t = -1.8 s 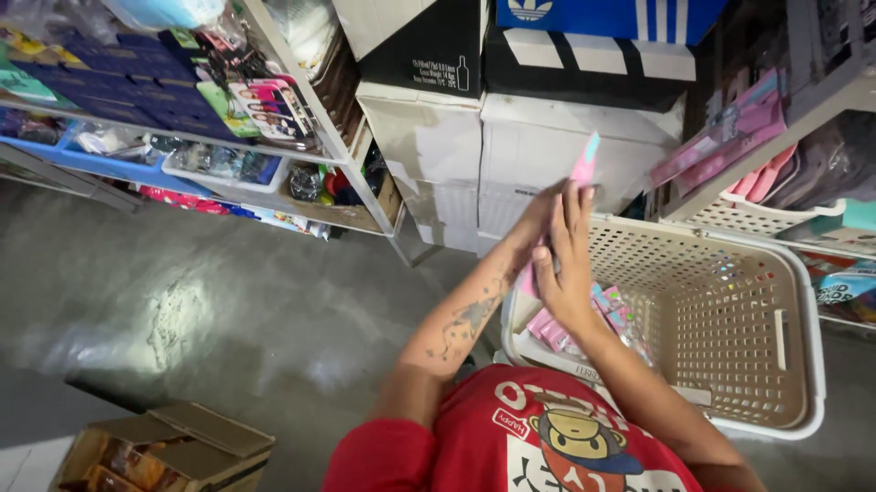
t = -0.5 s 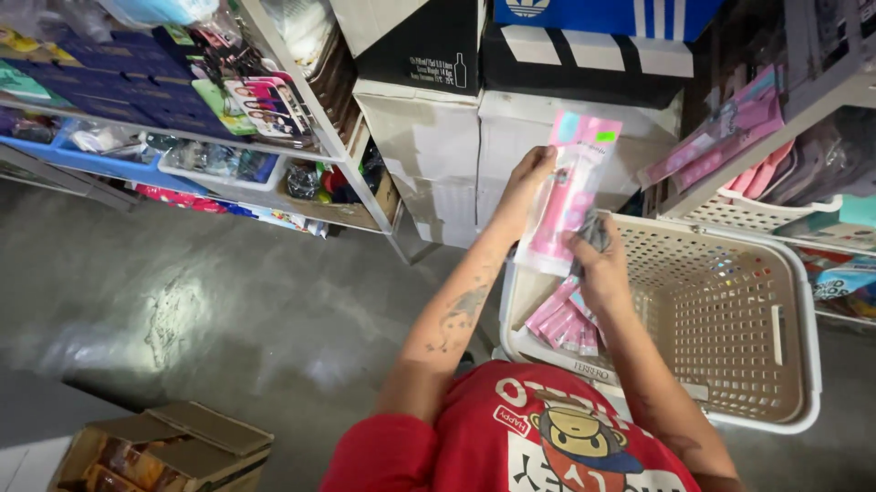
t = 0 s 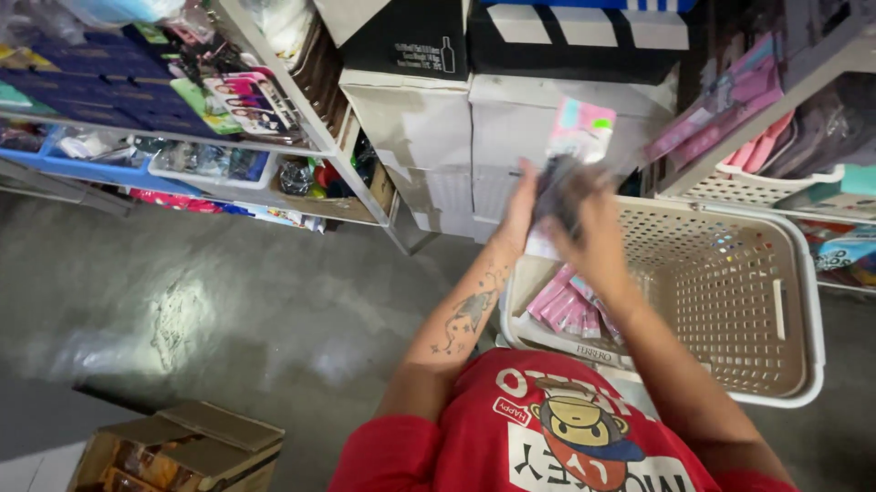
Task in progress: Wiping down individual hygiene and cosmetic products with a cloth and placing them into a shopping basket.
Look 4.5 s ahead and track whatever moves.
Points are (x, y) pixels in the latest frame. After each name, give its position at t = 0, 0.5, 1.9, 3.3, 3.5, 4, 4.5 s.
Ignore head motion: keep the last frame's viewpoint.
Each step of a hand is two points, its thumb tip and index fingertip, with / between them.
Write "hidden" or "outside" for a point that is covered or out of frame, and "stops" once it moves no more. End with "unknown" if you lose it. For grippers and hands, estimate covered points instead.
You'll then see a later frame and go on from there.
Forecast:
grey cloth: (561, 194) (561, 216) (546, 219) (669, 160) (668, 159) (640, 192) (689, 213)
pink toiletry packet: (571, 164) (566, 170) (544, 165) (729, 75) (729, 72) (689, 119) (711, 135)
left hand: (523, 165)/(563, 177) (508, 160)/(560, 173) (508, 162)/(535, 171) (708, 53)/(708, 50) (714, 49)/(708, 46) (664, 100)/(665, 97) (716, 89)/(731, 37)
right hand: (546, 218)/(561, 185) (533, 236)/(534, 224) (519, 251)/(514, 234) (720, 100)/(706, 127) (718, 100)/(705, 127) (670, 145)/(667, 158) (716, 164)/(715, 159)

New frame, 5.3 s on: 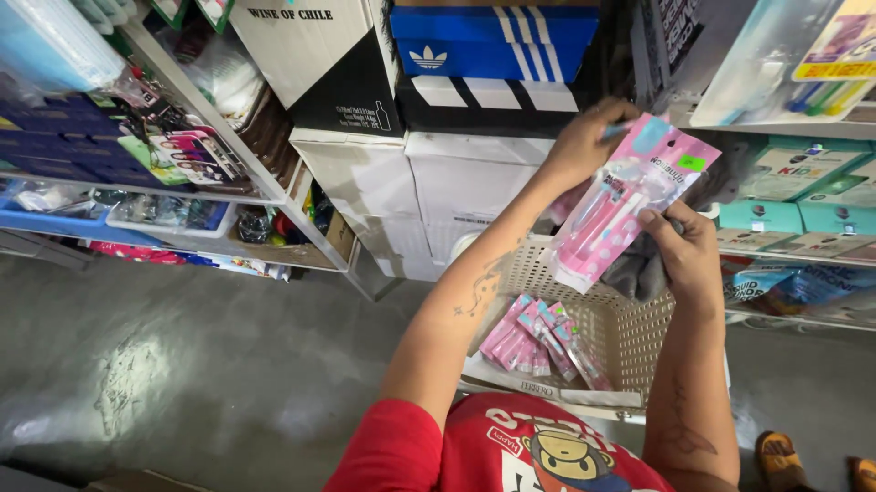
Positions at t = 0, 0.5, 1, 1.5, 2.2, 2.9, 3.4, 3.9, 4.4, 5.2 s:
grey cloth: (638, 269) (689, 296) (696, 298) (714, 262) (647, 264) (656, 304) (604, 400) (586, 397) (516, 357) (497, 303)
pink toiletry packet: (627, 202) (676, 229) (682, 236) (681, 218) (700, 221) (662, 233) stops
pink toiletry packet: hidden hidden hidden hidden hidden hidden hidden (535, 342) (498, 322) (502, 260)
left hand: (632, 137)/(640, 119) (665, 162)/(686, 140) (673, 159)/(690, 135) (645, 181)/(653, 156) (656, 174)/(662, 163) (610, 267)/(608, 237) (539, 355)/(536, 358) (535, 356)/(533, 363) (513, 305)/(508, 300) (482, 250)/(490, 243)
right hand: (648, 218)/(641, 214) (700, 239)/(690, 232) (704, 243)/(696, 237) (704, 209)/(694, 192) (717, 209)/(700, 187) (666, 256)/(667, 258) (580, 366)/(599, 343) (567, 371)/(588, 353) (495, 323)/(503, 325) (518, 322)/(501, 299)

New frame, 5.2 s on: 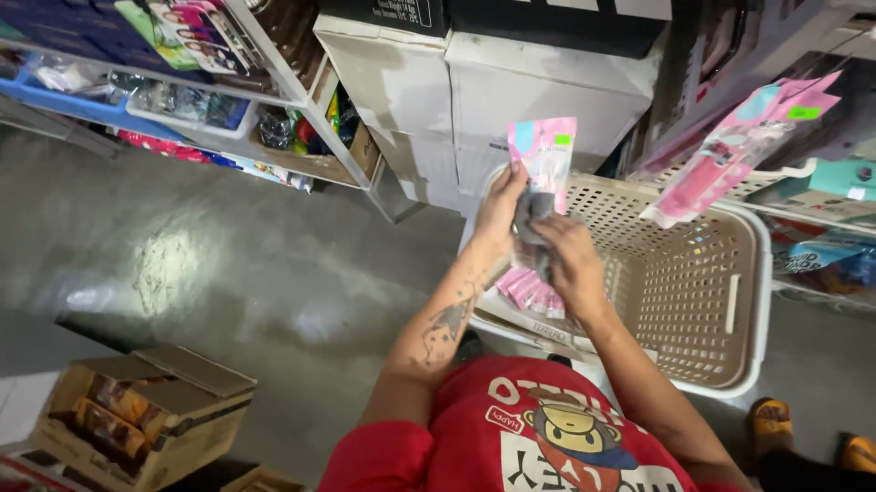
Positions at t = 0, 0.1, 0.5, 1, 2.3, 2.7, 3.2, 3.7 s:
grey cloth: (534, 225) (581, 238) (595, 238) (601, 291) (581, 257) (649, 214) (599, 204) (725, 277)
pink toiletry packet: (541, 184) (547, 204) (571, 235) (588, 205) (574, 161) (576, 182) (597, 204) (743, 168)
left hand: (522, 172)/(530, 166) (527, 173)/(534, 163) (580, 190)/(583, 182) (598, 161)/(563, 140) (578, 177)/(555, 142) (570, 182)/(582, 186) (552, 179)/(588, 169) (752, 180)/(730, 144)
right hand: (553, 247)/(539, 222) (594, 236)/(583, 213) (597, 220)/(598, 199) (591, 243)/(602, 230) (571, 232)/(606, 183) (653, 189)/(670, 170) (586, 204)/(580, 175) (741, 186)/(751, 182)

